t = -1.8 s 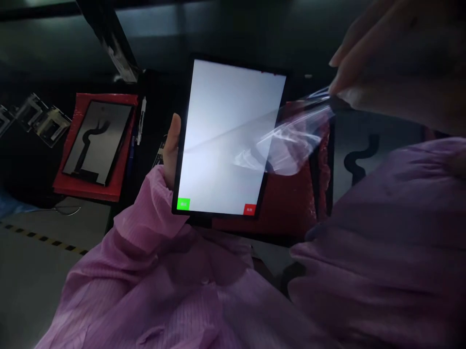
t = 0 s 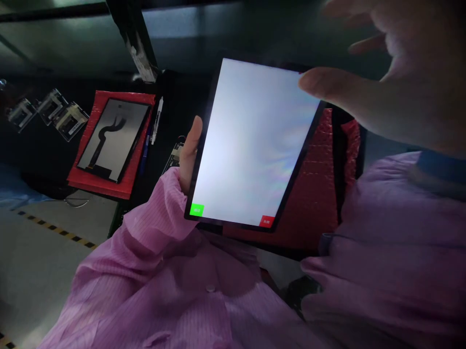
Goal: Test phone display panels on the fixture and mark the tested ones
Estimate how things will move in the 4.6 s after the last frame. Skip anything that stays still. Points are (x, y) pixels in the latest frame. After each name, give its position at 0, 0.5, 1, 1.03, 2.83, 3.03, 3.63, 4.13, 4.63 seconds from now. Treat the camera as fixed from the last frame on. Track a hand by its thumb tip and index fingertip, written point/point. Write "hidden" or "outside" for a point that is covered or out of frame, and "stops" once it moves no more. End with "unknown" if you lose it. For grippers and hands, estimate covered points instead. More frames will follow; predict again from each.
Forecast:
display panel with black flex cable: (253, 145) (239, 163) (282, 185) (286, 187) (327, 189) (309, 191) (265, 194) (259, 192) (259, 192)
left hand: (194, 117)/(225, 115) (240, 134)/(250, 143) (238, 175)/(255, 144) (224, 179)/(237, 155) (223, 214)/(236, 200) (215, 208)/(228, 189) (222, 209)/(232, 195) (230, 150)/(232, 147) (226, 148)/(228, 149)

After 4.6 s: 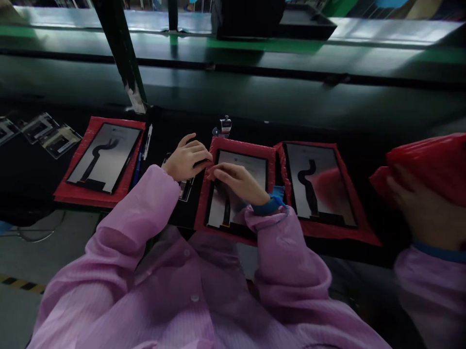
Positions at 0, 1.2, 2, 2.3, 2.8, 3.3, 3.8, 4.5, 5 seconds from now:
display panel with black flex cable: (237, 194) (237, 194) (232, 186) (229, 185) (249, 187) (170, 165) (95, 164) stops
red bubble-wrap sleeve: (236, 192) (236, 192) (236, 192) (229, 183) (248, 179) (169, 158) (96, 161) (98, 165) (98, 165)
left hand: (209, 161)/(210, 163) (209, 173)/(208, 178) (207, 161)/(195, 128) (233, 222)/(237, 197) (233, 205)/(210, 177) (135, 183)/(127, 172) (67, 167)/(63, 168) (82, 184)/(81, 175) (204, 219)/(213, 210)
right hand: (211, 174)/(209, 175) (211, 177)/(214, 181) (245, 145)/(243, 136) (241, 140)/(239, 140) (277, 130)/(273, 133) (267, 138)/(266, 134) (218, 160)/(215, 148) (211, 143)/(220, 120) (214, 134)/(219, 117)

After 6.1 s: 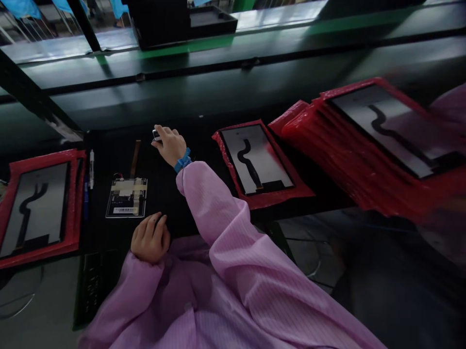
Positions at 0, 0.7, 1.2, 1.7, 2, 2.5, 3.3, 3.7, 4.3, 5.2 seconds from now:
right hand: (154, 143)/(153, 128) (156, 146)/(155, 129) (157, 150)/(158, 133) (161, 155)/(163, 136) (163, 153)/(166, 135) (157, 156)/(165, 133) (136, 178)/(137, 164) (136, 183)/(137, 162) (133, 186)/(130, 168) (139, 170)/(139, 152)

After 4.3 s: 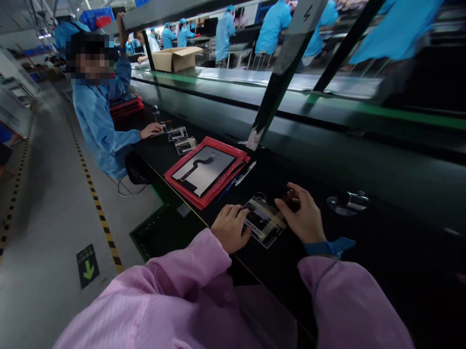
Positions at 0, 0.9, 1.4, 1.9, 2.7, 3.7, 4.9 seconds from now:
left hand: (251, 225)/(250, 212) (246, 190)/(252, 187) (256, 217)/(261, 215) (256, 221)/(259, 215) (257, 224)/(260, 216) (256, 210)/(257, 203) (254, 223)/(258, 216)
right hand: (275, 198)/(285, 184) (304, 194)/(317, 179) (317, 191)/(326, 180) (312, 195)/(315, 184) (311, 198)/(314, 186) (307, 183)/(316, 174) (379, 209)/(361, 232)

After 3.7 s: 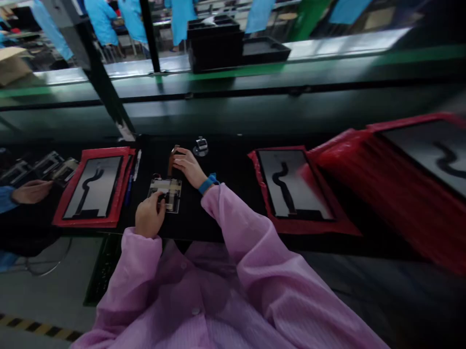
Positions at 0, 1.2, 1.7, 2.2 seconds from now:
left hand: (162, 200)/(162, 194) (168, 210)/(169, 203) stops
right hand: (175, 160)/(178, 151) (203, 158)/(211, 173) unknown

